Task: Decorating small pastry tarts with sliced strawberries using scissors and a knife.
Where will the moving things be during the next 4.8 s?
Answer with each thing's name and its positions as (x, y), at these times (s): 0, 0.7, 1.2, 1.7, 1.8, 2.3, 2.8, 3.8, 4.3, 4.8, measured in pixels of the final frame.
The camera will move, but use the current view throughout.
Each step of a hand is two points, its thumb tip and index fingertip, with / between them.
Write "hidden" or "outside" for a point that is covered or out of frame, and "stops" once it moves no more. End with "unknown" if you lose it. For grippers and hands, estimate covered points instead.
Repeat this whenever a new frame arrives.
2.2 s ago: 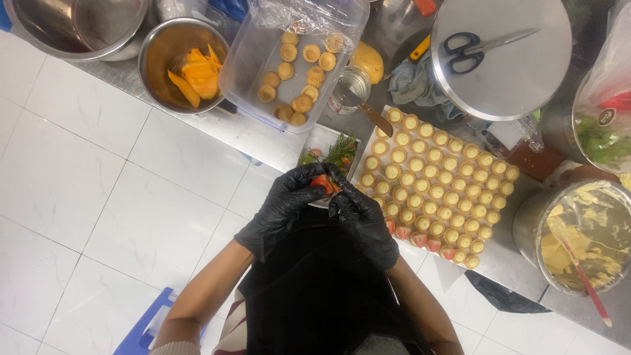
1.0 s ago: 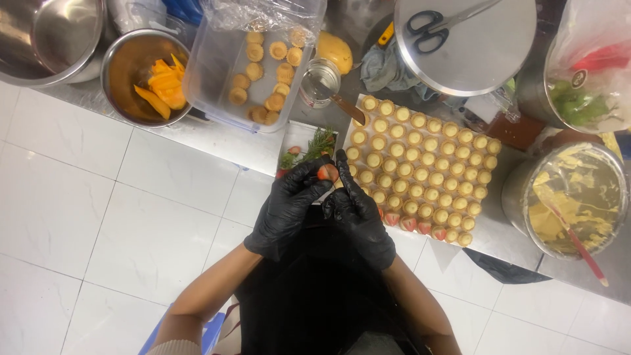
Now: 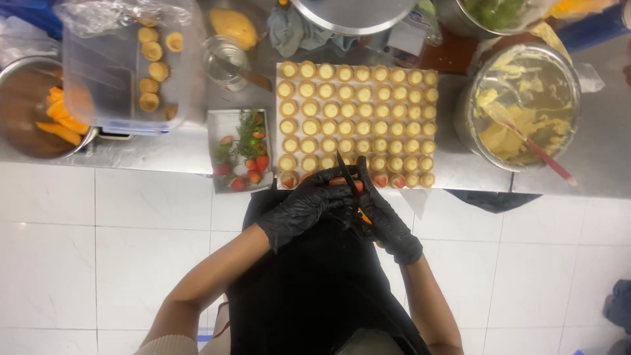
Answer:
small knife with orange handle: (355, 195) (437, 184) (430, 162) (458, 171) (453, 164) (465, 174) (383, 190) (260, 177) (262, 167) (262, 177)
strawberry, cut to a half: (356, 184) (417, 176) (418, 163) (417, 174) stops
strawberry half: (338, 181) (372, 190) (377, 185) (439, 166) (437, 163) (437, 176) stops
strawberry, cut to a half: hidden hidden hidden hidden hidden hidden (238, 159) (249, 163) (257, 169) (238, 159)
left hand: (347, 187)/(360, 174) (378, 194)/(382, 185) (378, 190)/(378, 175) (404, 199)/(406, 174) (396, 197)/(398, 183) (223, 148)/(220, 134) (235, 166)/(230, 163) (238, 172)/(242, 154) (245, 179)/(248, 156) (223, 163)/(230, 145)
right hand: (364, 198)/(353, 171) (419, 180)/(420, 169) (419, 168)/(426, 154) (437, 171)/(439, 161) (438, 167)/(440, 157) (453, 168)/(454, 161) (378, 196)/(377, 181) (270, 196)/(260, 167) (271, 181)/(262, 150) (257, 168)/(253, 143)

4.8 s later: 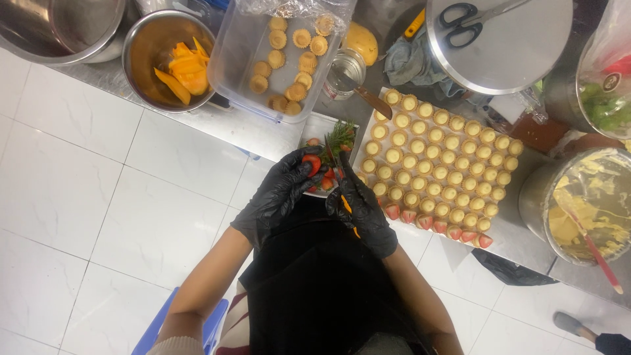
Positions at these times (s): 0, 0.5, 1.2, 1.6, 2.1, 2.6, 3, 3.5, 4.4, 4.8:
small knife with orange handle: (341, 192) (348, 186) (351, 198) (378, 185) (419, 134) (396, 91) (460, 134) (484, 207) (389, 194) (380, 195)
strawberry, cut to a half: (312, 164) (332, 167) (349, 175) (360, 188) (401, 127) (388, 99) stops
strawberry half: hidden hidden (338, 178) (344, 181) (341, 172) (349, 171) (408, 119) (409, 113) (409, 102) (409, 102)
left hand: (312, 167)/(320, 152) (333, 174)/(338, 155) (331, 171)/(341, 158) (345, 189)/(355, 173) (343, 178)/(347, 165) (345, 177)/(347, 165) (406, 125)/(403, 114) (398, 106)/(405, 91) (333, 171)/(331, 163) (346, 175)/(333, 157)
right hand: (343, 184)/(341, 157) (341, 203)/(346, 169) (352, 186)/(346, 160) (356, 191)/(354, 176) (400, 130)/(405, 118) (392, 100)/(395, 88) (448, 127)/(452, 117) (474, 201)/(476, 191) (385, 211)/(379, 189) (376, 211)/(370, 190)

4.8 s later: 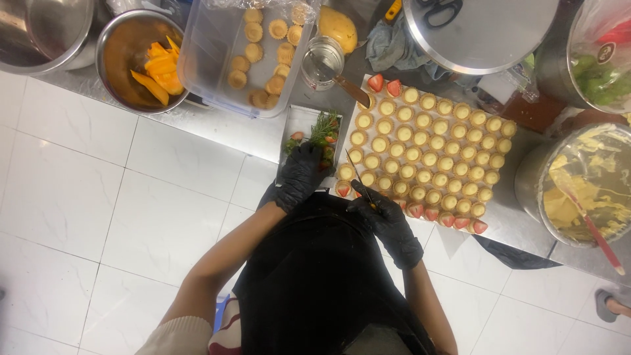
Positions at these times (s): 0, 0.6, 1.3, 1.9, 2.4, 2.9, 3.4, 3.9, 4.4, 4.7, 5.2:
small knife with orange handle: (363, 188) (343, 179) (326, 189) (328, 176) (323, 186) (324, 178) (325, 187) (395, 168) (412, 87) (421, 86) (517, 150)
strawberry, cut to a half: hidden (306, 156) (310, 167) (314, 172) (302, 158) (307, 161) (313, 163) (370, 161) (403, 90) (411, 87) (419, 96)
strawberry half: hidden hidden hidden hidden hidden hidden (302, 169) (351, 165) (367, 162) (389, 142) (410, 125)
left hand: (333, 169)/(319, 152) (300, 144)/(315, 138) (313, 179)/(319, 160) (315, 181)/(324, 163) (302, 163)/(310, 147) (306, 169)/(311, 147) (297, 162)/(312, 153) (361, 174)/(368, 158) (372, 166)/(366, 146) (392, 145)/(390, 135) (425, 99)/(430, 91)
right hand: (359, 205)/(354, 184) (352, 206)/(342, 185) (331, 206)/(333, 170) (333, 191)/(336, 157) (327, 182)/(322, 152) (320, 184)/(325, 150) (329, 174)/(320, 155) (371, 168)/(370, 153) (407, 88)/(405, 81) (422, 86)/(417, 75) (499, 150)/(503, 139)

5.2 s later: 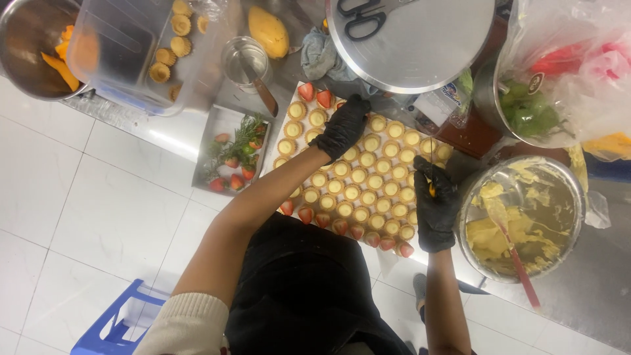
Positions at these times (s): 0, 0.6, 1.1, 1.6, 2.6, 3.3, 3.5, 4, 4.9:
small knife with orange handle: (432, 179) (387, 196) (305, 195) (258, 193) (257, 192) (272, 187) (276, 177) (252, 204) (248, 182)
strawberry half: (341, 139) (370, 118) stops
strawberry, cut to a half: hidden hidden (256, 143) (236, 180) (236, 174) (240, 178) (222, 170) (226, 165) (232, 164)
left hand: (364, 116)/(368, 109) (264, 152)/(260, 149) (264, 148)/(251, 137) (241, 190)/(245, 167) (240, 183)/(247, 168) (236, 182)/(249, 167) (215, 174)/(227, 156) (228, 173)/(230, 151) (235, 177)/(233, 158)
right hand: (416, 178)/(419, 166) (377, 210)/(378, 181) (304, 212)/(299, 180) (268, 206)/(256, 172) (271, 210)/(254, 175) (271, 190)/(259, 159) (274, 174)/(267, 156) (250, 200)/(246, 164) (250, 190)/(239, 153)

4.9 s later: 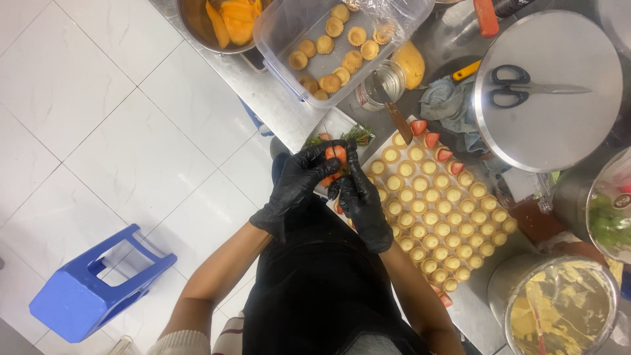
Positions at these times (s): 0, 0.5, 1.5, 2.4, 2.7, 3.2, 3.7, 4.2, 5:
small knife with orange handle: (344, 176) (343, 179) (373, 165) (485, 176) (486, 174) (495, 215) (494, 190) (454, 211) (419, 226)
strawberry, cut to a half: (338, 154) (335, 148) (344, 161) (476, 171) (481, 179) stops
strawberry half: hidden (319, 151) (323, 165) (381, 200) (396, 200) (470, 204) (482, 182) (492, 192) (492, 192)
left hand: (337, 167)/(338, 149) (328, 156)/(335, 142) (337, 173)/(340, 157) (380, 208)/(390, 190) (393, 210)/(396, 187) (444, 212)/(452, 188) (387, 159)/(394, 144) (371, 133)/(367, 127) (360, 131)/(355, 120)
right hand: (342, 183)/(349, 147) (351, 172)/(344, 143) (349, 170)/(349, 156) (470, 172)/(476, 165) (474, 172)/(481, 167) (467, 210)/(470, 198) (483, 184)/(489, 179) (444, 208)/(456, 196) (406, 224)/(416, 197)

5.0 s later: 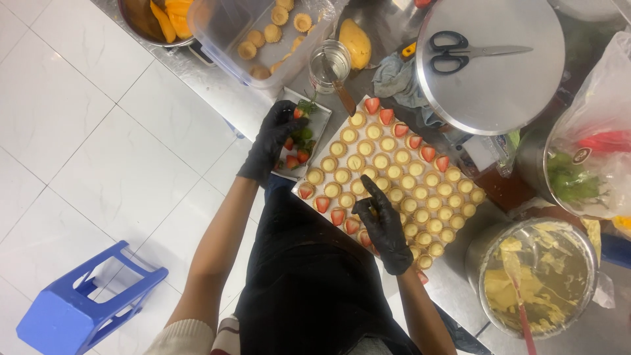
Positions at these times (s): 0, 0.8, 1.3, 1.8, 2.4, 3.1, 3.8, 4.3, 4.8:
small knife with orange handle: (373, 207) (322, 189) (306, 174) (304, 170) (313, 170) (324, 175) (391, 225) (445, 237) (470, 216)
strawberry, cut to a half: (299, 113) (287, 165) (281, 153) (287, 161) (280, 151) (319, 160) (395, 214) (428, 237) (442, 218)
strawberry half: hidden hidden hidden hidden hidden hidden (379, 214) (410, 241) (423, 223)
left hand: (304, 122)/(300, 111) (292, 179)/(295, 153) (290, 164)/(295, 138) (290, 170)/(297, 153) (265, 145)/(278, 135) (316, 173)/(316, 149) (377, 212)/(385, 205) (421, 238)/(431, 233) (431, 215)/(435, 210)
right hand: (360, 207)/(367, 179) (321, 186)/(305, 164) (310, 190)/(310, 152) (304, 178)/(304, 139) (315, 153)/(315, 129) (321, 183)/(325, 149) (402, 231)/(386, 224) (438, 248)/(429, 224) (450, 218)/(448, 211)

